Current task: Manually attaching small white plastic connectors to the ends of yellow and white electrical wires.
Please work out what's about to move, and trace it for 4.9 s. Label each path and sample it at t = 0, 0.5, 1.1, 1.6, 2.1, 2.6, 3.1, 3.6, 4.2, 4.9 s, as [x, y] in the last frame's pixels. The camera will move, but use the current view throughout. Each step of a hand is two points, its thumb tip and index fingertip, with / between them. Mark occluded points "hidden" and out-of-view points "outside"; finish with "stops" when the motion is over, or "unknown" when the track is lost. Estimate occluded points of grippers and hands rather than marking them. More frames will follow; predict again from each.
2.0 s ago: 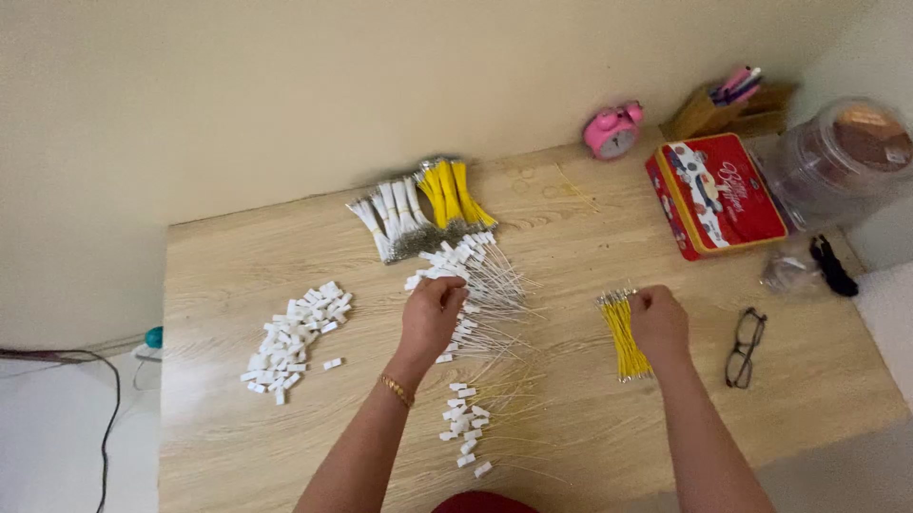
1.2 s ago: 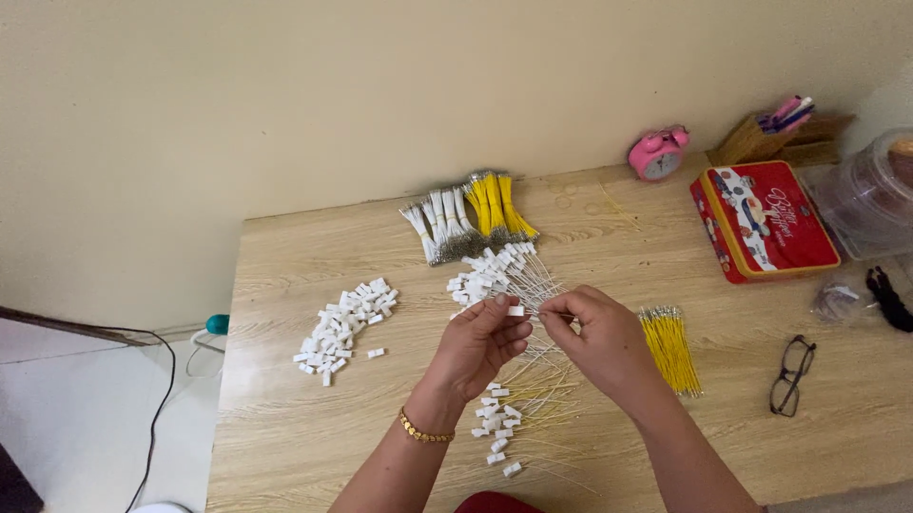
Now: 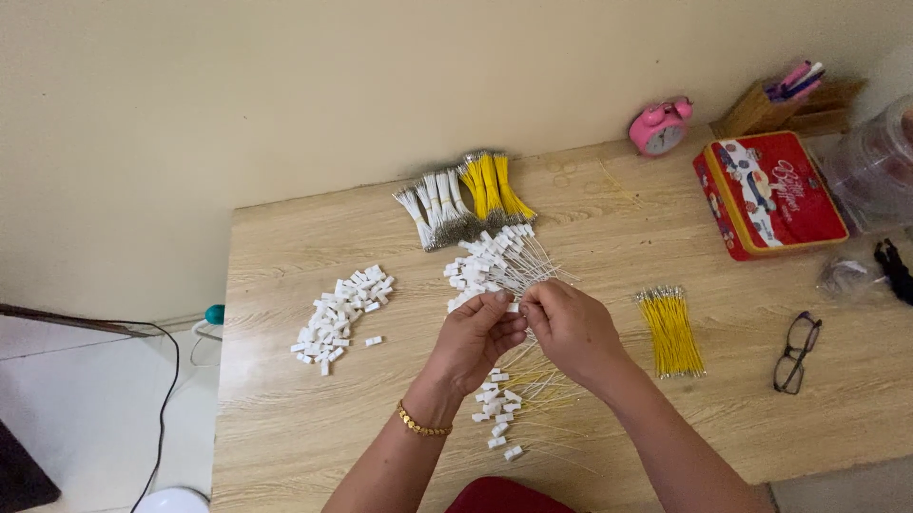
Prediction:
white connector with white wire: hidden hidden hidden hidden [506, 291] [493, 290] [519, 297] [523, 305] [521, 314] [483, 378]
yellow wire: hidden hidden hidden hidden [664, 310] [650, 300] [560, 298] [548, 308] [535, 313] [493, 373]
left hand: [502, 293]/[507, 302] [479, 309]/[482, 299] [509, 305]/[507, 304] [505, 305]/[502, 302] [515, 302]/[511, 287] [495, 298]/[492, 285] [509, 295]/[513, 282] [513, 299]/[519, 294] [511, 309]/[515, 303] [470, 386]/[474, 377]
right hand: [531, 308]/[532, 312] [498, 385]/[505, 384] [646, 326]/[654, 327] [663, 316]/[670, 320] [658, 316]/[662, 315] [655, 306]/[652, 296] [550, 309]/[551, 302] [542, 314]/[538, 310] [537, 320]/[532, 321] [498, 377]/[500, 378]

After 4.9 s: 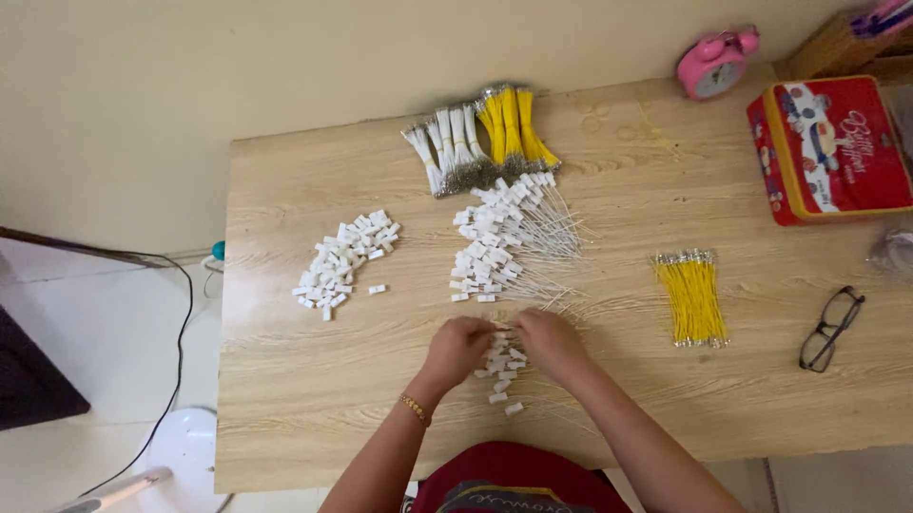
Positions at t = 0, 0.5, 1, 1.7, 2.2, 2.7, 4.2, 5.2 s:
white connector with white wire: hidden hidden hidden [517, 265] [521, 279] [523, 278] [529, 290] hidden
yellow wire: hidden [561, 302] [570, 300] [574, 272] [552, 283] [552, 280] [551, 292] hidden
left hand: [488, 339]/[493, 331] [509, 275]/[511, 256] [516, 283]/[510, 276] [524, 279]/[521, 257] [524, 284]/[528, 260] [522, 286]/[527, 266] [519, 286]/[526, 276] [458, 243]/[457, 223]
right hand: [518, 333]/[520, 333] [559, 314]/[552, 301] [568, 310]/[562, 304] [565, 282]/[563, 273] [552, 289]/[548, 287] [554, 287]/[553, 286] [549, 299]/[549, 300] [548, 331]/[548, 332]

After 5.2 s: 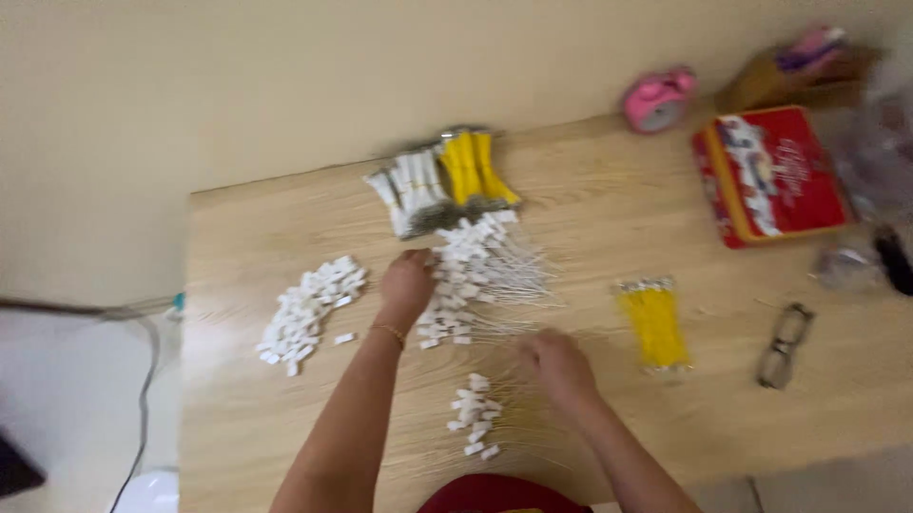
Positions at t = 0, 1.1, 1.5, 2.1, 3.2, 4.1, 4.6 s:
white connector with white wire: hidden [440, 285] [499, 315] [495, 327] [489, 319] [489, 331] [484, 337]
small bunch of yellow wires: hidden [621, 285] [526, 318] [523, 320] [528, 308] [516, 326] [509, 328]
left hand: [431, 275]/[430, 255] [439, 293]/[442, 275] [500, 320]/[503, 308] [488, 320]/[496, 318] [484, 320]/[488, 307] [484, 330]/[489, 322] [478, 337]/[482, 328]
right hand: [525, 358]/[525, 359] [616, 292]/[618, 288] [528, 325]/[519, 327] [509, 331]/[507, 329] [525, 321]/[525, 327] [513, 339]/[515, 342] [506, 343]/[511, 349]

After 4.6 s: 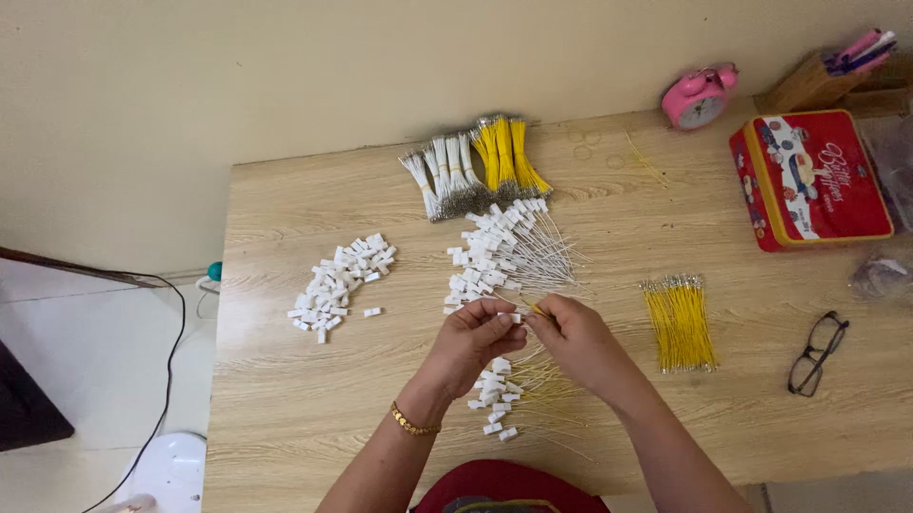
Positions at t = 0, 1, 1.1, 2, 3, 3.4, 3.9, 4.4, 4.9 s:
small bunch of yellow wires: [539, 309] [560, 310] [564, 313] [543, 319] stops
white connector with white wire: hidden hidden [483, 305] [517, 315] [517, 315] [518, 316] [520, 319] [520, 315] [517, 311]
left hand: [507, 317]/[511, 308] [487, 328]/[489, 322] [487, 324]/[489, 315] [520, 317]/[522, 312] [520, 311]/[523, 314] [520, 312]/[524, 313] [521, 316]/[525, 318] [519, 308]/[526, 313] [521, 313]/[522, 322]
right hand: [536, 324]/[540, 331] [551, 324]/[552, 317] [546, 327]/[547, 322] [536, 331]/[534, 324] stops

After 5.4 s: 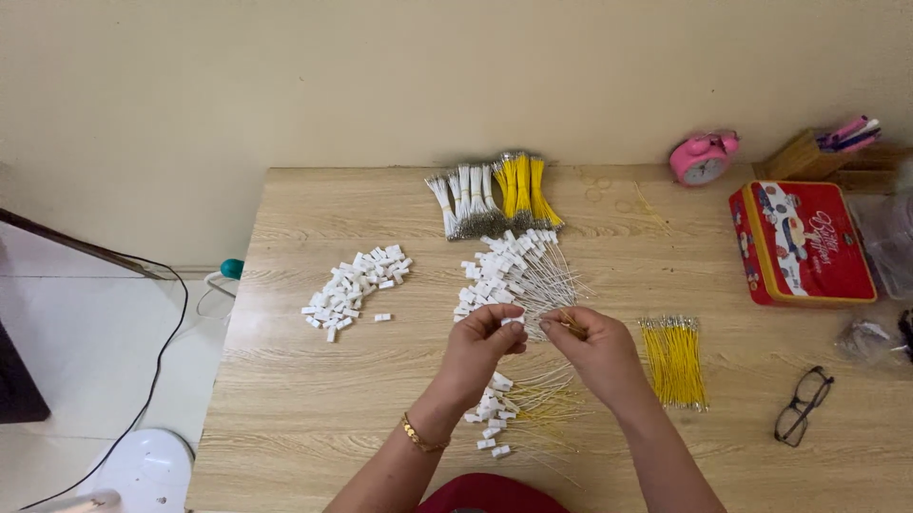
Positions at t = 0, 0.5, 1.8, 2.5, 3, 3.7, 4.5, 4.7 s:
small bunch of yellow wires: [568, 326] [558, 334] [526, 381] [537, 370] [525, 370] [570, 339] [541, 335] [536, 347]
white connector with white wire: [514, 322] [518, 330] [502, 378] [510, 376] [503, 375] hidden hidden hidden
left hand: [518, 326]/[518, 313] [518, 332]/[522, 309] [502, 379]/[505, 371] [512, 375]/[513, 367] [504, 374]/[503, 368] [497, 316]/[498, 302] [491, 331]/[502, 325] [484, 338]/[499, 337]
right hand: [549, 333]/[543, 324] [546, 337]/[545, 336] [526, 386]/[522, 393] [533, 380]/[532, 377] [522, 377]/[527, 383] [568, 342]/[565, 338] [540, 341]/[537, 340] [532, 355]/[533, 353]

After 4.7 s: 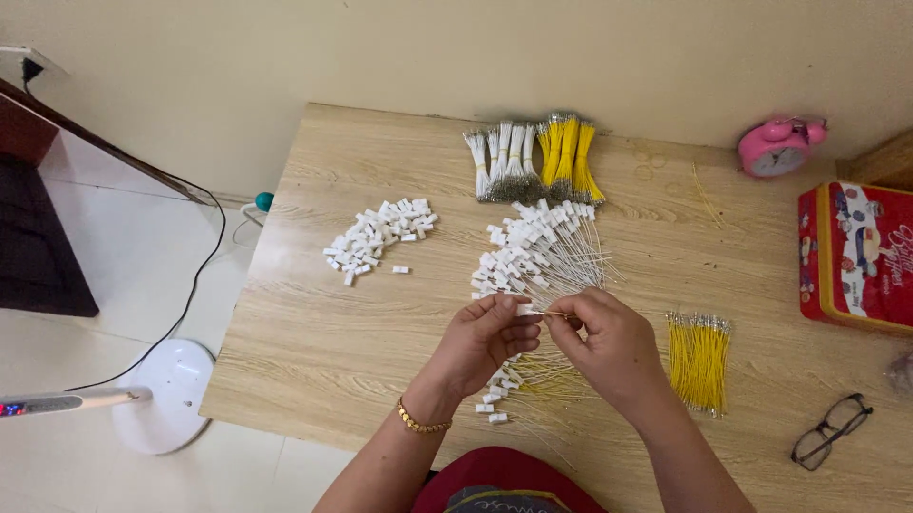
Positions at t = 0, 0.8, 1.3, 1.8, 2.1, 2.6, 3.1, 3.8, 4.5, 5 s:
small bunch of yellow wires: [561, 315] [560, 322] [537, 349] [532, 344] [537, 343] [575, 325] [572, 312] [554, 323] [552, 330] [547, 332]
white connector with white wire: [526, 309] [531, 323] [519, 354] [516, 348] [511, 355] hidden hidden hidden hidden hidden
white connector with white wire: hidden hidden hidden hidden hidden [511, 302] [521, 298] [523, 319] [526, 328] [527, 332]
left hand: [507, 299]/[522, 300] [514, 307]/[530, 315] [509, 339]/[514, 350] [506, 337]/[514, 343] [507, 344]/[507, 349] [507, 309]/[510, 299] [520, 307]/[520, 297] [509, 303]/[524, 310] [512, 312]/[523, 321] [516, 318]/[524, 326]
right hand: [554, 322]/[555, 320] [559, 331]/[556, 328] [539, 354]/[542, 358] [532, 352]/[531, 352] [538, 359]/[533, 357] [570, 332]/[565, 325] [565, 322]/[560, 317] [556, 323]/[554, 331] [553, 338]/[548, 336] [548, 339]/[545, 338]

